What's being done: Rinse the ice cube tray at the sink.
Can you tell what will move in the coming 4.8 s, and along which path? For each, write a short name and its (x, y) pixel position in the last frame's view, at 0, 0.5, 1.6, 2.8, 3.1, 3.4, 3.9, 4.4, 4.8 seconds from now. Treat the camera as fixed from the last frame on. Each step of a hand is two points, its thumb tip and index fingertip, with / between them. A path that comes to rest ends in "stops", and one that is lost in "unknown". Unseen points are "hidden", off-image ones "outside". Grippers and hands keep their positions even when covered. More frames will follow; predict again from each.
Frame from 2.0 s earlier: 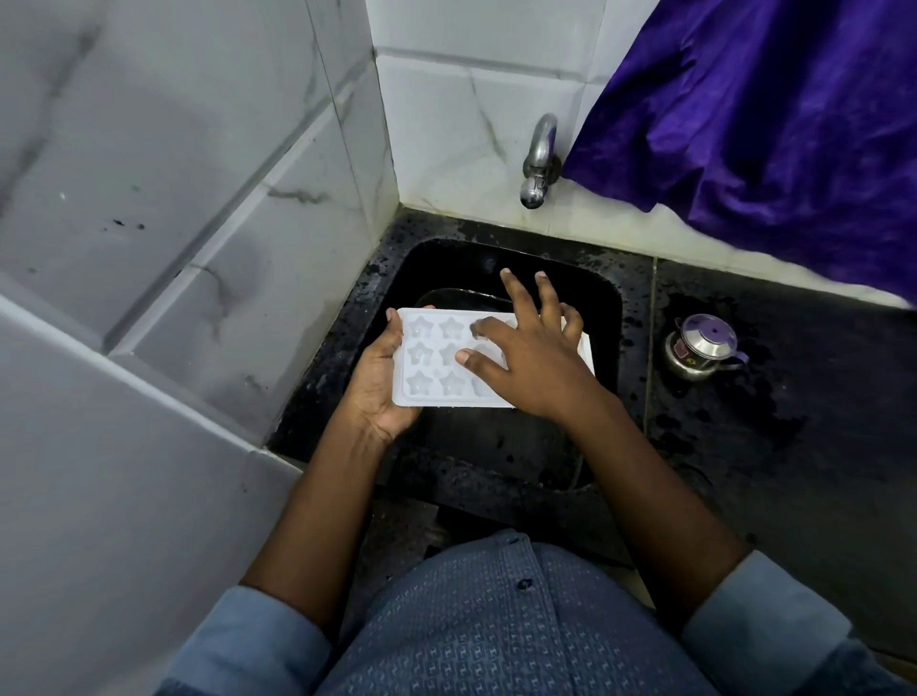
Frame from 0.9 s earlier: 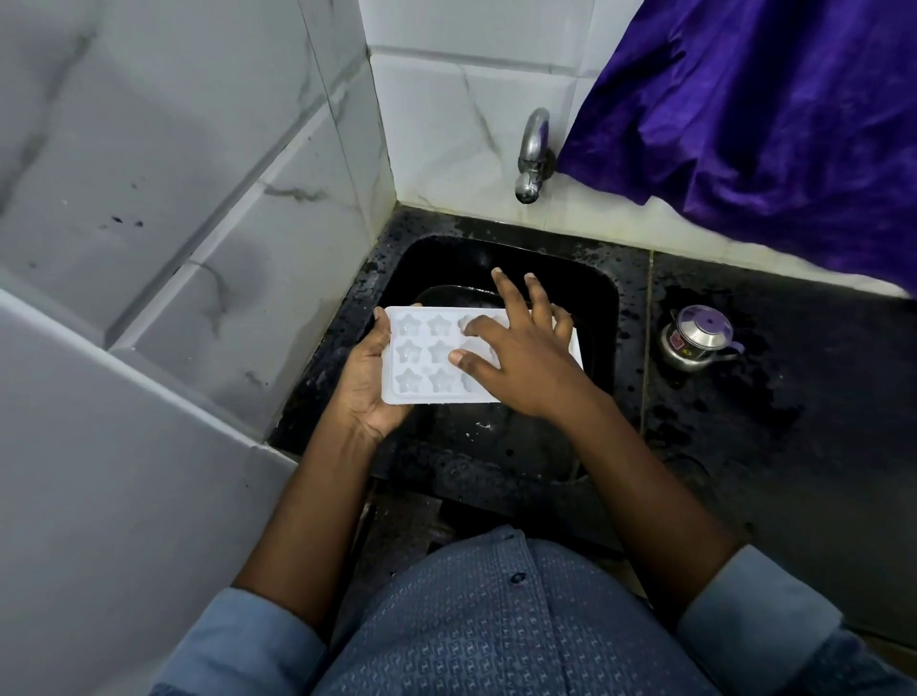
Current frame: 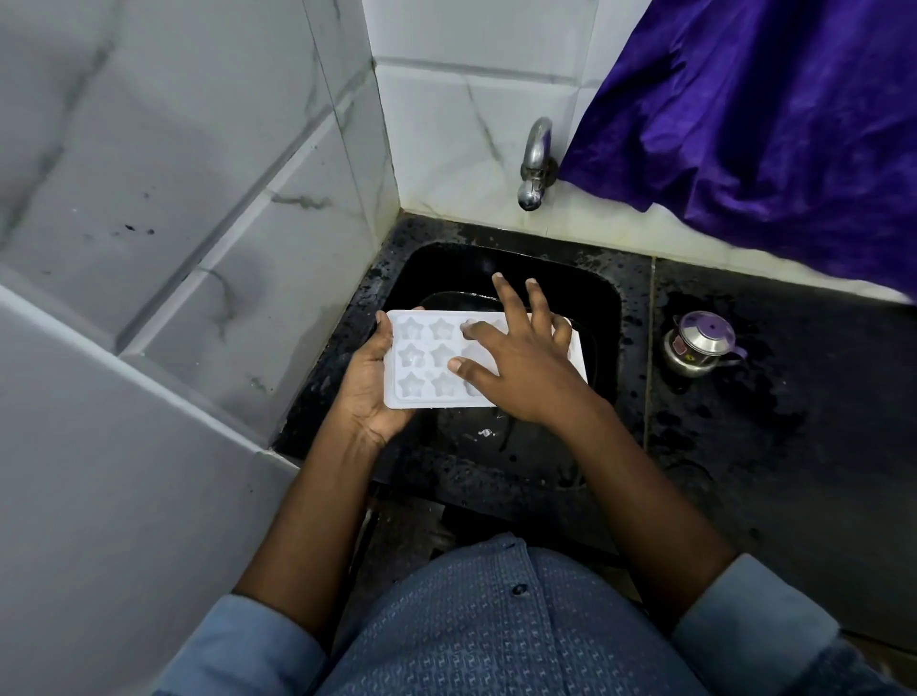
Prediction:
right hand: (455, 357)/(464, 334) (459, 358)/(466, 336) (425, 346)/(437, 331) (420, 342)/(431, 327) (420, 341)/(433, 327) (419, 338)/(431, 327) (410, 348)/(412, 320) (399, 350)/(407, 331) (394, 351)/(401, 325)

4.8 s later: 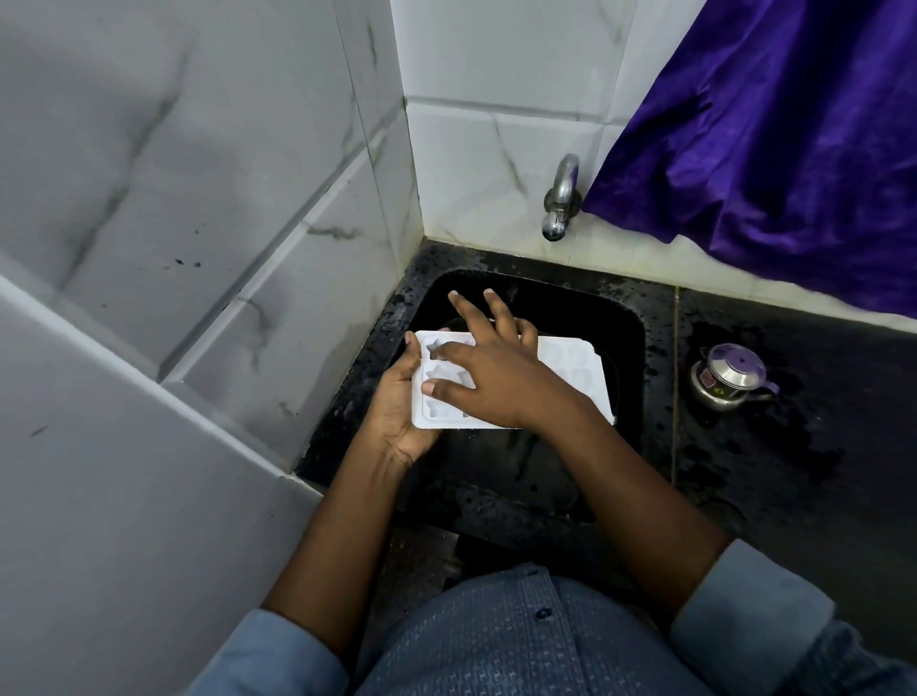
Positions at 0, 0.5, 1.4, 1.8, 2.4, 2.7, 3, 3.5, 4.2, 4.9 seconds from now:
right hand: (425, 383)/(430, 356) (427, 373)/(433, 354) (434, 376)/(431, 351) (435, 396)/(429, 379) (442, 393)/(437, 382) (444, 392)/(439, 382) (445, 392)/(440, 382) (458, 385)/(461, 374) (448, 379)/(456, 374) (447, 381)/(453, 373)

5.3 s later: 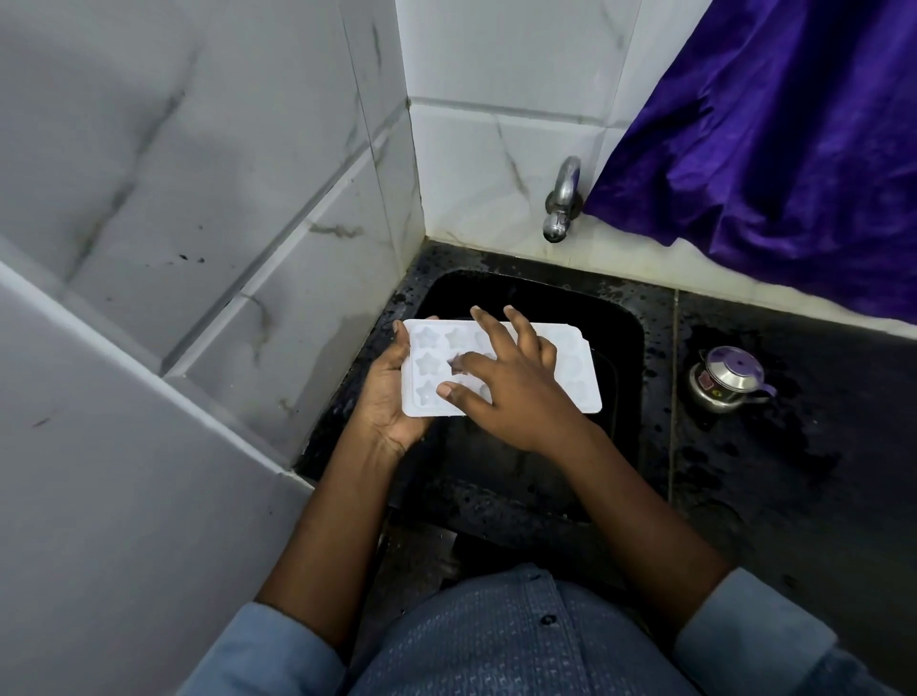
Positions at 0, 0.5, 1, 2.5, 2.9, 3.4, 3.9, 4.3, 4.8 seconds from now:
white ice cube tray: (500, 369) (498, 370) (494, 363) (497, 358) (498, 362) (492, 364) (486, 365) (484, 362) (485, 357)
left hand: (419, 322)/(451, 339) (418, 322)/(451, 338) (411, 318)/(449, 330) (408, 312)/(464, 322) (405, 316)/(464, 327) (400, 319)/(460, 328) (392, 324)/(451, 332) (390, 320)/(449, 329) (392, 315)/(447, 325)
right hand: (443, 382)/(450, 370) (446, 381)/(451, 376) (469, 380)/(475, 364) (474, 371)/(476, 363) (472, 378)/(475, 365) (472, 378)/(475, 371) (494, 367)/(500, 367) (497, 374)/(502, 371) (491, 375)/(495, 363)

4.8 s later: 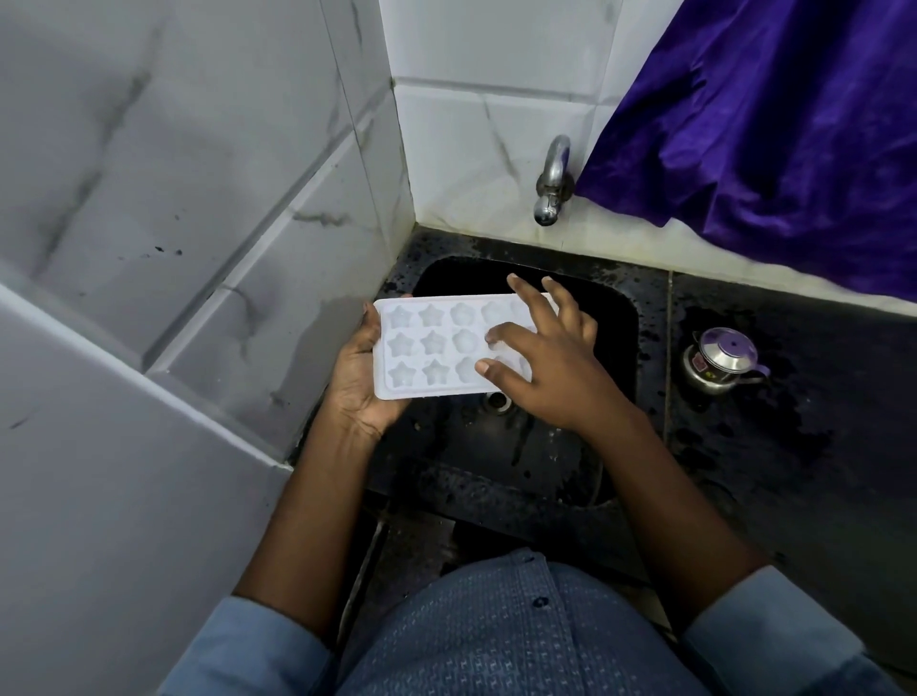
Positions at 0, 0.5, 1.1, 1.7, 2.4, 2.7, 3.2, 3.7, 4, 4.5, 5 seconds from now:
right hand: (481, 362)/(485, 350) (483, 358)/(489, 356) (481, 362)/(491, 358) (489, 355)/(499, 359) (510, 351)/(521, 355) (512, 362)/(515, 353) (514, 361)/(519, 353) (514, 356)/(522, 353) (513, 356)/(520, 352) (516, 353)/(525, 355) (524, 351)/(533, 356)

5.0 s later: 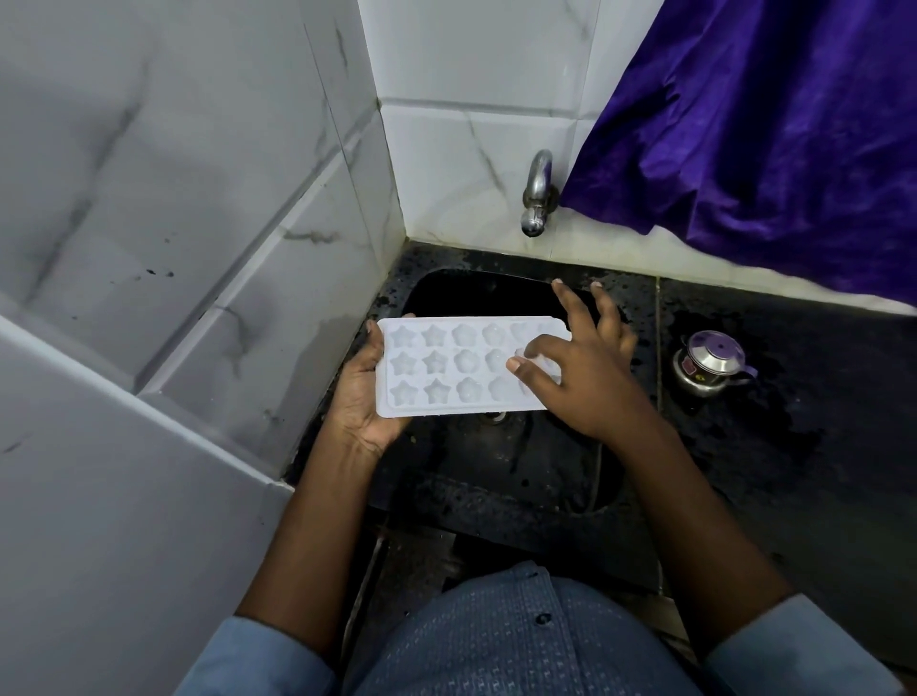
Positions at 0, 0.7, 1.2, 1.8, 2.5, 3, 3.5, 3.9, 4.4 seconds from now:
right hand: (513, 360)/(523, 365) (515, 369)/(523, 366) (536, 372)/(544, 364) (539, 367)/(548, 361) (544, 362)/(553, 356) (537, 364)/(544, 357) (535, 363)/(543, 361) (539, 367)/(546, 368) (538, 407)/(545, 387)

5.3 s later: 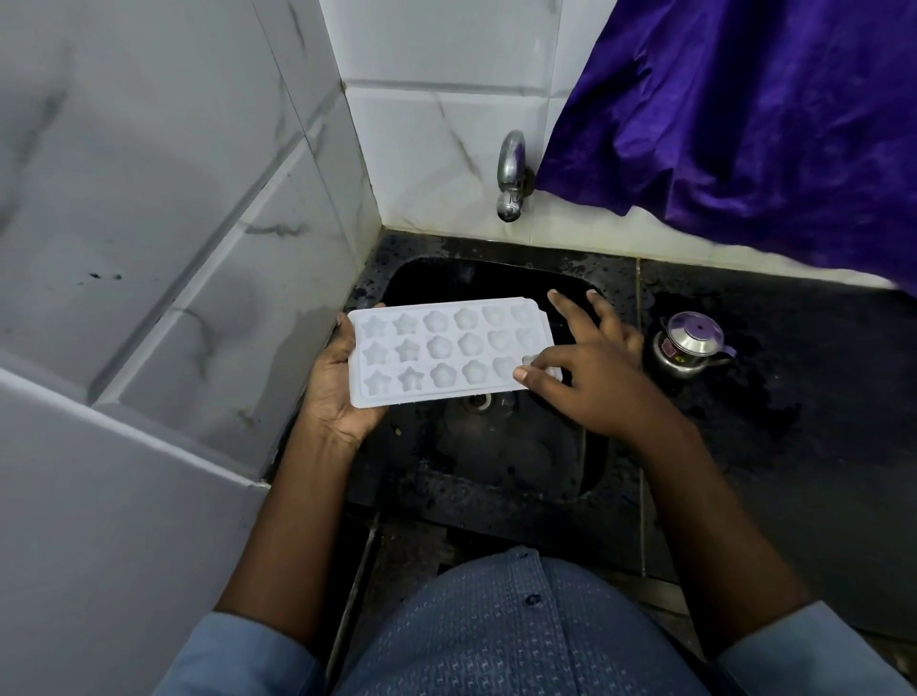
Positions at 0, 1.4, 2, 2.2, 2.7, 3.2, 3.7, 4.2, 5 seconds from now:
right hand: (518, 368)/(527, 380) (489, 393)/(493, 379) (486, 386)/(499, 382) (493, 381)/(502, 378) (491, 377)/(498, 377) (488, 375)/(502, 379) (491, 375)/(502, 382) (471, 389)/(475, 375) (465, 388)/(474, 377)

